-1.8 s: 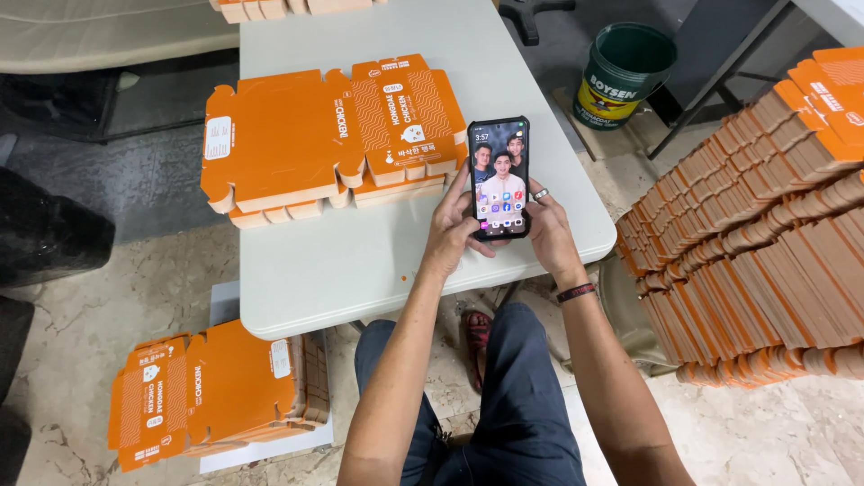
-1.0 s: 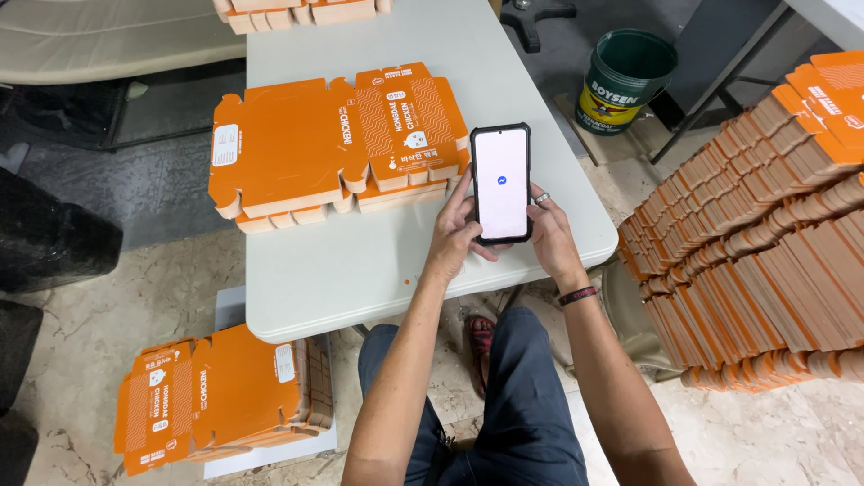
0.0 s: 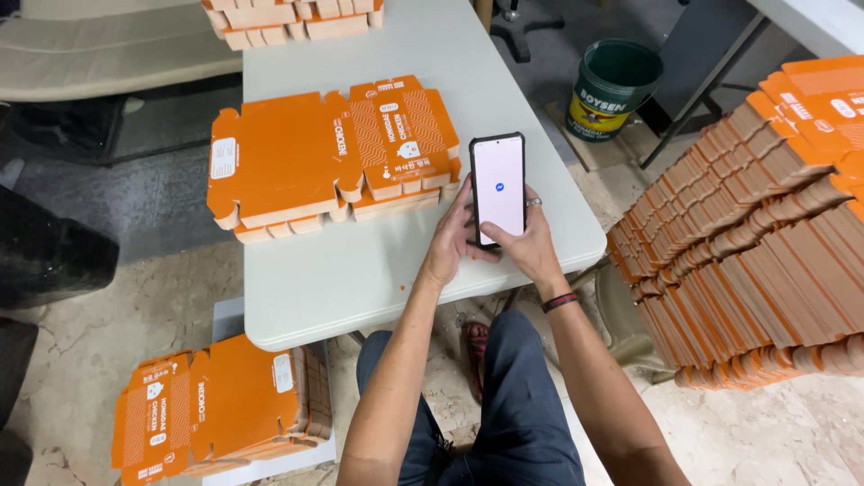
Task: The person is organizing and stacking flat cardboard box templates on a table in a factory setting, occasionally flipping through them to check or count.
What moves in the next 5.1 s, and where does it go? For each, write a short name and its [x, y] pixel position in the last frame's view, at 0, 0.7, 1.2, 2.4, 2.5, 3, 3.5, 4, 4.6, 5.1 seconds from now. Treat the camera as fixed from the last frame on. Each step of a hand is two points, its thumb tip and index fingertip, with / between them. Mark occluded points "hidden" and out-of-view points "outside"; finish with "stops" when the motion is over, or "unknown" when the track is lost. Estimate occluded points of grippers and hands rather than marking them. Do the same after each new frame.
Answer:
left hand: [463, 206]/[469, 175] [481, 239]/[470, 176] stops
right hand: [482, 224]/[519, 181] [513, 214]/[513, 183] [484, 157]/[516, 125] [504, 233]/[508, 180] [506, 233]/[508, 181] [521, 216]/[509, 178] [510, 220]/[505, 187] [520, 198]/[508, 200] [521, 202]/[508, 197] [513, 214]/[505, 199]

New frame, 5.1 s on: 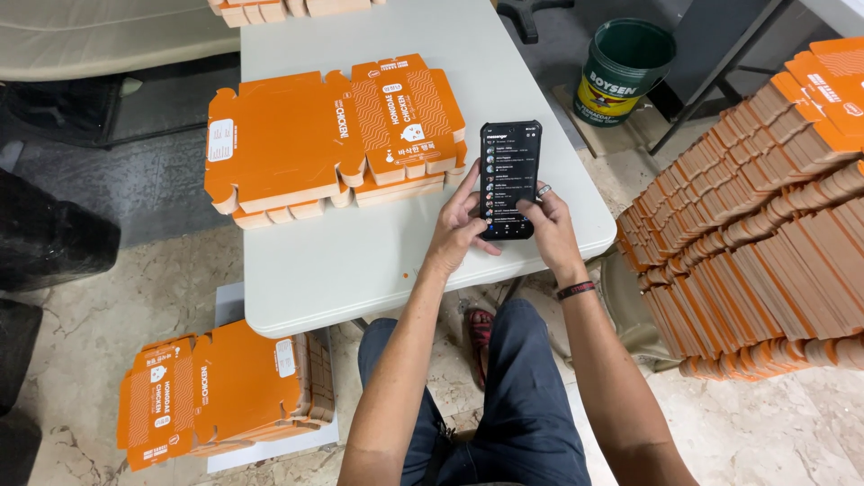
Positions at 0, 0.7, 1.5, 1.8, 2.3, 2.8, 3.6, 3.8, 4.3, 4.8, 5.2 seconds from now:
right hand: [519, 201]/[510, 185] [518, 195]/[511, 189] [526, 174]/[519, 191] [516, 208]/[513, 169] [516, 215]/[515, 168] [524, 215]/[517, 168] [514, 213]/[513, 170] [517, 213]/[514, 169] [515, 217]/[511, 168] [510, 217]/[511, 168] [525, 204]/[516, 173]

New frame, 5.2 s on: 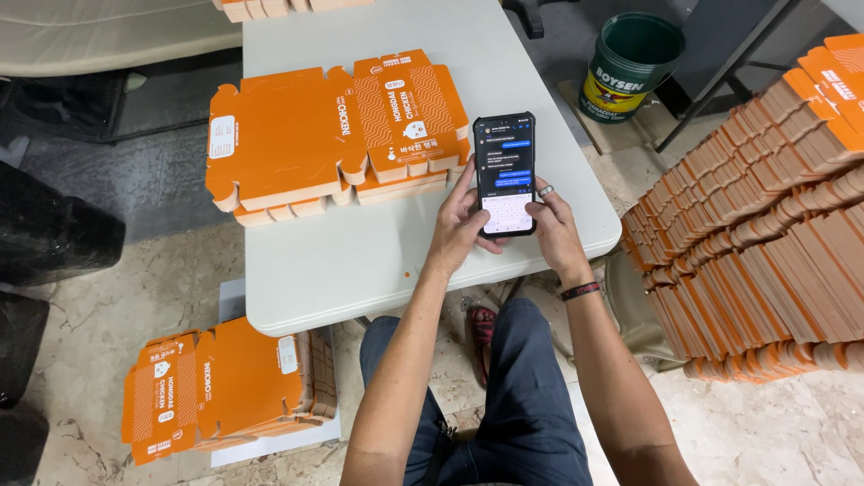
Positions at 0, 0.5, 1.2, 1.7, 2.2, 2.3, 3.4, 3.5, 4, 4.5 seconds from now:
right hand: [530, 203]/[520, 171] [515, 203]/[516, 168] [506, 211]/[514, 169] [518, 210]/[515, 170] [518, 217]/[515, 170] [518, 218]/[514, 170] [511, 207]/[522, 172] [513, 209]/[521, 171] [512, 220]/[517, 169] [512, 221]/[519, 167]

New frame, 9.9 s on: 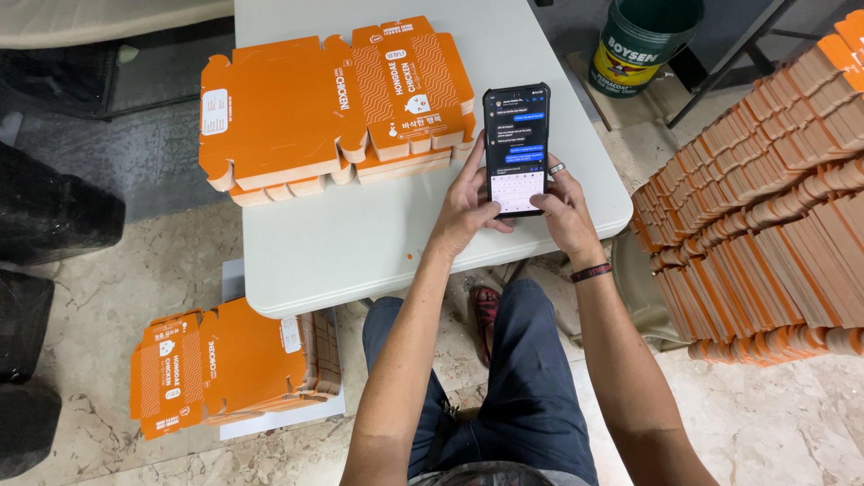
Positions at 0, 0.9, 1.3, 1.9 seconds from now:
right hand: [533, 197]/[529, 145] [532, 197]/[527, 147] [529, 197]/[525, 147] [524, 179]/[526, 154]

